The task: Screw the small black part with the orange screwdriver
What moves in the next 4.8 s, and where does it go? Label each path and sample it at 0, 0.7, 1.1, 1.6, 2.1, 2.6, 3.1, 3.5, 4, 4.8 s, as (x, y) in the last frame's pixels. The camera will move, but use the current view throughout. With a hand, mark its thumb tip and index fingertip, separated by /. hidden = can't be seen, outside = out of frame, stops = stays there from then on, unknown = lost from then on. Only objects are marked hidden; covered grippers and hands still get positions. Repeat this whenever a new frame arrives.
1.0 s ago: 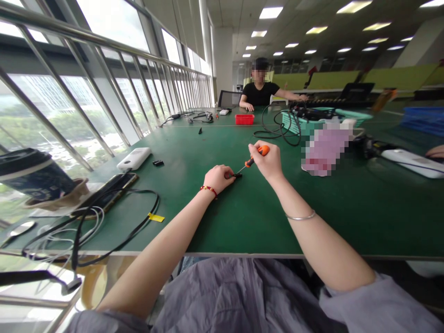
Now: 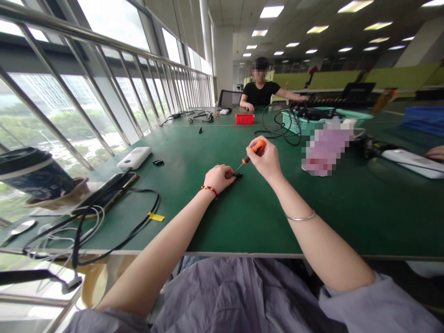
right hand: (247, 149)/(251, 149) (247, 148)/(253, 151) (246, 149)/(252, 152) (247, 148)/(253, 152) (243, 153)/(248, 142) (242, 153)/(249, 141) (240, 154)/(246, 143) (245, 159)/(247, 163) (242, 157)/(245, 147) (246, 145)/(252, 155)

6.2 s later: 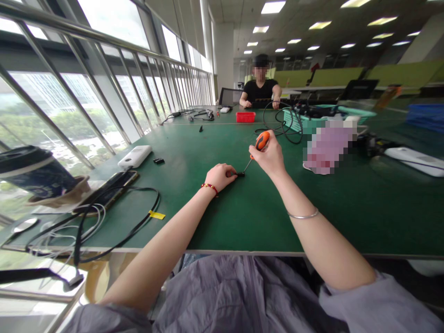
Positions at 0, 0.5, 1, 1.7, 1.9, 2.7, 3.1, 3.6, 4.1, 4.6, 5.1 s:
orange and black screwdriver: (256, 150) (256, 151) (255, 150) (258, 152) (257, 150) (260, 152) (258, 151) (259, 152) (258, 160) (256, 162) (248, 165)
left hand: (236, 176)/(235, 175) (236, 177)/(235, 176) (236, 177)/(235, 176) (236, 176)/(236, 175) (237, 175)/(236, 174) (240, 173)/(239, 173) (240, 173)/(239, 173) (239, 175)/(237, 173) (245, 172)/(241, 172) stops
right hand: (250, 147)/(257, 142) (248, 148)/(255, 140) (247, 147)/(255, 140) (249, 145)/(254, 147) (251, 147)/(256, 140) (255, 145)/(258, 149) (254, 148)/(259, 143) (251, 145)/(255, 148) (256, 165)/(253, 159) (255, 170)/(249, 165) (247, 175)/(244, 172)

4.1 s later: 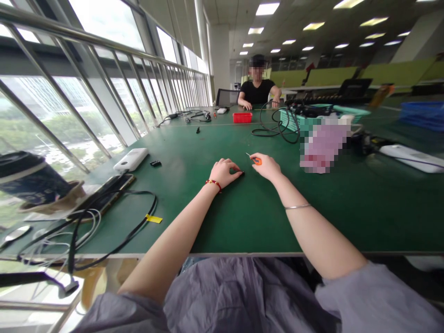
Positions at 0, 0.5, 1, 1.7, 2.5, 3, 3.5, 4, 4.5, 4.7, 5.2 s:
orange and black screwdriver: (255, 160) (253, 162) (245, 165) (246, 165) (253, 156) stops
small black part: (241, 173) (240, 173) (240, 174) (240, 173) (241, 172) (231, 173) (185, 171) (180, 172) stops
left hand: (242, 173)/(239, 172) (242, 174)/(240, 172) (241, 174)/(239, 174) (240, 172)/(239, 172) (241, 174)/(241, 172) (234, 174)/(234, 175) (190, 171)/(183, 171) (180, 168)/(175, 169) stops
right hand: (254, 166)/(250, 159) (252, 170)/(247, 166) (244, 176)/(242, 173) (242, 174)/(241, 172) (248, 159)/(246, 162) stops

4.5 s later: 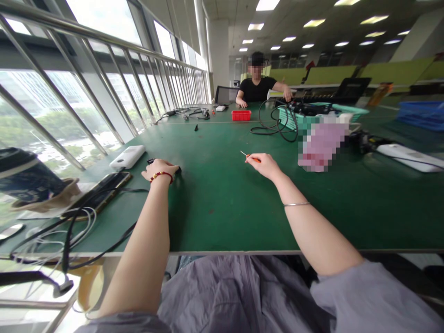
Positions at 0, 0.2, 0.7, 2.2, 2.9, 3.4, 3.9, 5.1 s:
orange and black screwdriver: (252, 158) (252, 158) (252, 158) (271, 138) (263, 148) (263, 149) (262, 148) (260, 148)
small black part: (178, 170) (178, 170) (179, 170) (247, 180) (244, 177) stops
left hand: (179, 167)/(174, 169) (180, 167)/(174, 170) (180, 168)/(173, 169) (247, 182)/(246, 178) (243, 179)/(244, 177) stops
right hand: (248, 160)/(245, 163) (248, 160)/(245, 163) (248, 160)/(245, 163) (263, 139)/(262, 141) (260, 132)/(262, 139) (259, 134)/(266, 143) (259, 134)/(267, 143) (251, 141)/(258, 137)

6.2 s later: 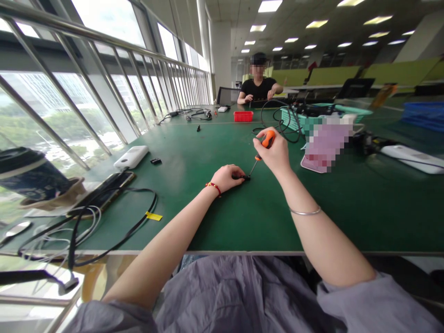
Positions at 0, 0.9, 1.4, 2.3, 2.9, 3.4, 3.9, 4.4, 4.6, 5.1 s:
orange and black screwdriver: (262, 149) (261, 150) (258, 147) (257, 149) (258, 150) (252, 153) (251, 152) (250, 152) (252, 154) (249, 148)
right hand: (255, 140)/(259, 140) (253, 140)/(259, 139) (249, 142)/(257, 139) (249, 144)/(254, 139) (251, 141)/(255, 148) (243, 147)/(249, 153) (243, 150)/(247, 149) (243, 150)/(245, 144) (242, 149)/(247, 142) (240, 148)/(246, 140)

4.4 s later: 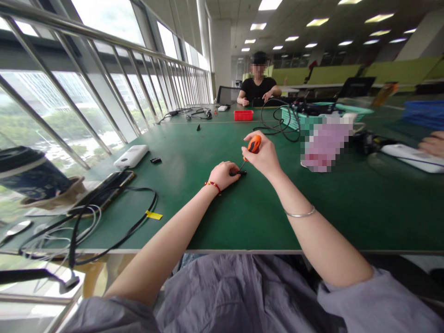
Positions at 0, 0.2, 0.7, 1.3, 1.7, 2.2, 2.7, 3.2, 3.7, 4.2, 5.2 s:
orange and black screwdriver: (250, 151) (252, 154) (250, 148) (253, 153) (249, 151) (260, 148) (261, 148) (262, 148) (255, 147) (247, 163) (245, 166)
left hand: (238, 176)/(238, 174) (238, 176)/(238, 174) (239, 176)/(238, 175) (239, 176)/(238, 174) (239, 176)/(238, 175) (240, 174)/(240, 171) (238, 169)/(237, 171) (237, 171)/(238, 173) (235, 171)/(236, 172) (236, 171)/(236, 172) (228, 168)/(231, 169)
right hand: (243, 150)/(246, 143) (243, 148)/(247, 141) (241, 147)/(247, 139) (239, 150)/(245, 143) (242, 150)/(243, 146) (257, 140)/(259, 142) (259, 141)/(260, 142) (258, 142)/(259, 142) (251, 151)/(247, 148) (243, 168)/(244, 168) (244, 172)/(243, 169)

